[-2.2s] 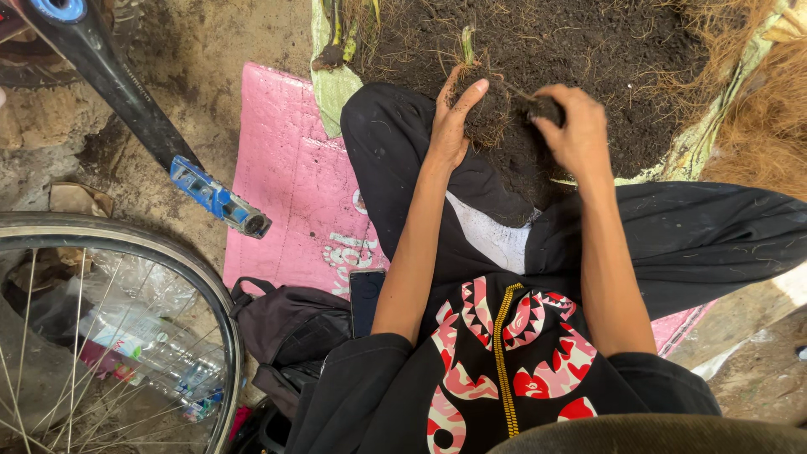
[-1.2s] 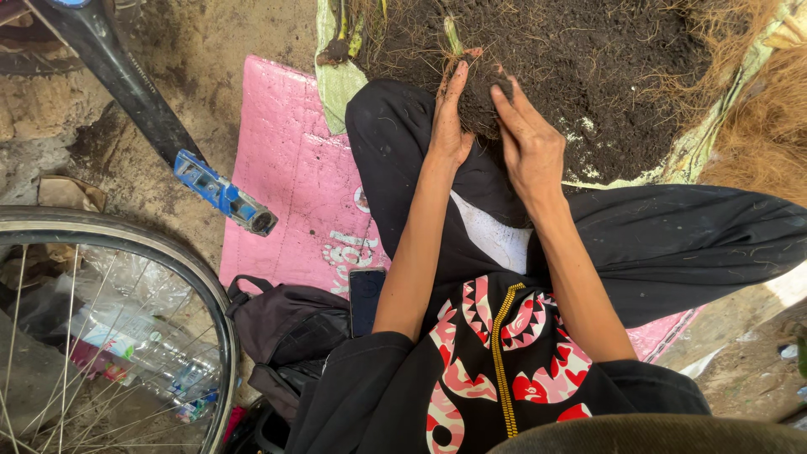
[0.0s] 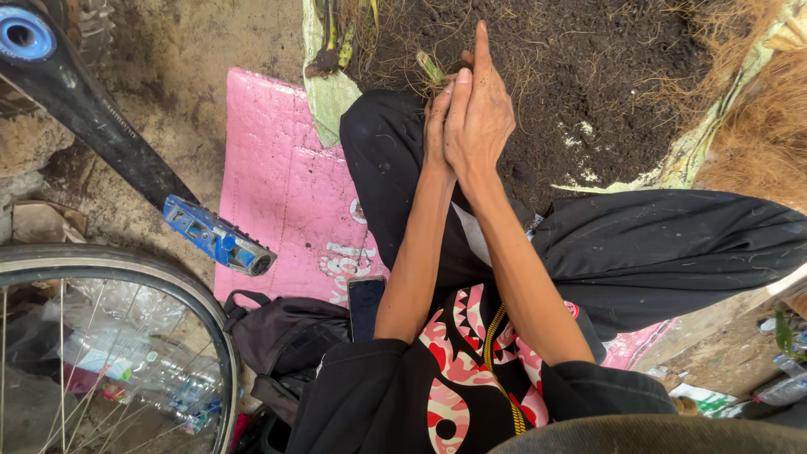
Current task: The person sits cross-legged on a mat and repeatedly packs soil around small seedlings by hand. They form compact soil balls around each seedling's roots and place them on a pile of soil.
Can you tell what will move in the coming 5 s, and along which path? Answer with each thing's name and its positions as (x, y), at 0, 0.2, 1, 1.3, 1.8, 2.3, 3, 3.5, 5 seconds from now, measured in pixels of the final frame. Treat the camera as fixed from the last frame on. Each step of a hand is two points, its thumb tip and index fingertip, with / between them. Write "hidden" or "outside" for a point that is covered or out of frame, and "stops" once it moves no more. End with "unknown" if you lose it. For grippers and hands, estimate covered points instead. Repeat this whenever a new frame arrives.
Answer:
seedling with soil ball: (451, 96) (449, 92) (477, 96) (475, 97) (517, 94) (634, 121) (671, 158) (658, 174) (533, 108)
left hand: (447, 83)/(465, 82) (447, 85)/(467, 75) (471, 87)/(469, 65) (481, 88)/(460, 65) (489, 66)/(482, 52) (661, 119)/(636, 66) (752, 183)/(738, 155) (725, 160)/(702, 168) (558, 102)/(549, 86)
right hand: (468, 75)/(489, 22) (466, 70)/(476, 28) (517, 132)/(520, 101) (553, 113)/(561, 98) (548, 107)/(559, 63) (698, 107)/(657, 78) (724, 120)/(637, 106) (737, 125)/(661, 82) (693, 150)/(684, 118)

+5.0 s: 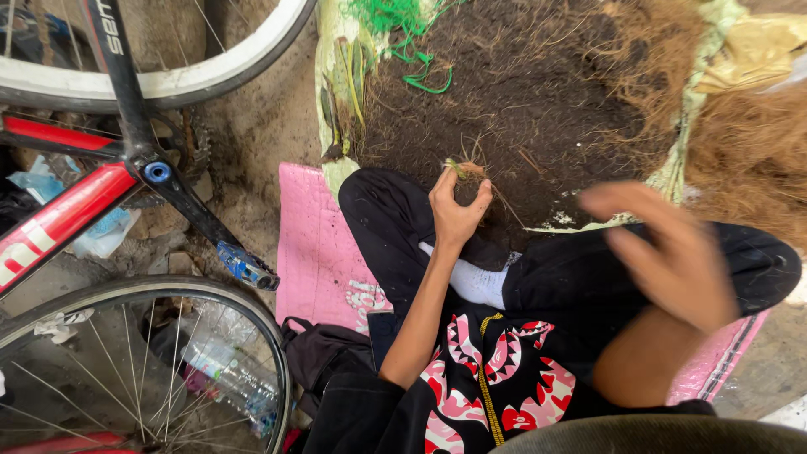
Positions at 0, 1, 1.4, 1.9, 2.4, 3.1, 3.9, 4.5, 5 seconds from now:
seedling with soil ball: (468, 188) (465, 197) (461, 204) (466, 213) (505, 219) (547, 217) (553, 237) (476, 204) (443, 188)
left hand: (485, 182)/(477, 172) (481, 195)/(473, 184) (479, 198)/(470, 189) (467, 190)/(465, 184) (480, 180)/(504, 175) (576, 227)/(555, 197) (567, 245)/(557, 232) (492, 196)/(474, 179) (424, 175)/(415, 158)
right hand: (577, 214)/(571, 189) (541, 247)/(538, 228) (605, 229)/(605, 204) (506, 218)/(509, 205) (522, 221)/(516, 196) (583, 203)/(555, 188) (585, 222)/(597, 199) (505, 213)/(545, 184) (477, 192)/(465, 155)

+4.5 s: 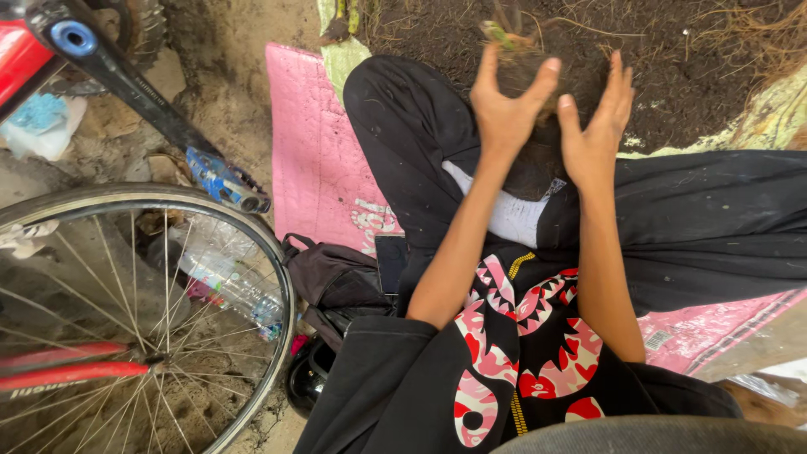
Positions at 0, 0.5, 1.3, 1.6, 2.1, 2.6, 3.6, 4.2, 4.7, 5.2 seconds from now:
seedling with soil ball: (527, 78) (480, 65) (525, 68) (544, 72) (608, 53) (668, 101) (672, 113) (475, 65) (498, 80) (535, 70)
left hand: (552, 63)/(527, 43) (457, 45)/(445, 24) (511, 43)/(524, 24) (551, 54)/(549, 31) (628, 39)/(613, 17) (733, 101)/(723, 67) (727, 123)/(716, 86) (473, 52)/(448, 25) (482, 61)/(480, 38) (513, 39)/(523, 29)
right hand: (560, 97)/(619, 55) (521, 76)/(512, 17) (548, 47)/(548, 27) (586, 42)/outside (652, 84)/(651, 26) (722, 101)/(735, 62) (733, 113)/(678, 63) (518, 109)/(575, 59) (520, 92)/(522, 47) (547, 70)/(565, 18)

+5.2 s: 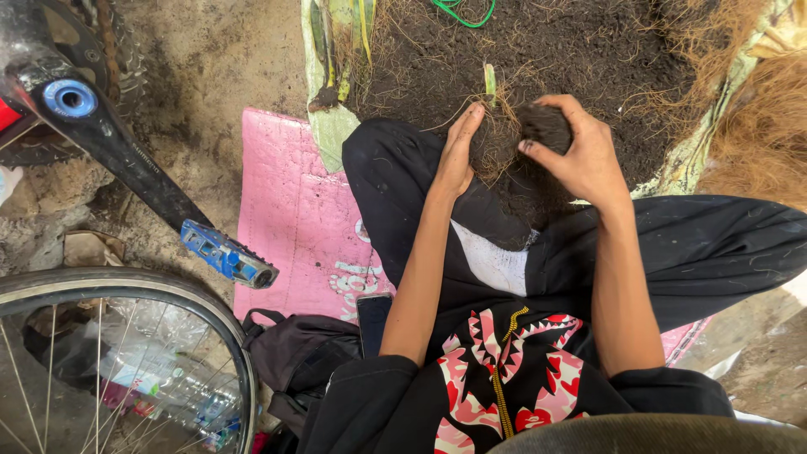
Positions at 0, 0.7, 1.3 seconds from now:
left hand: (477, 113)/(479, 103) (499, 123)/(482, 99) (481, 109)/(492, 104)
right hand: (525, 148)/(538, 108) (511, 131)/(517, 106) (542, 110)/(556, 76)

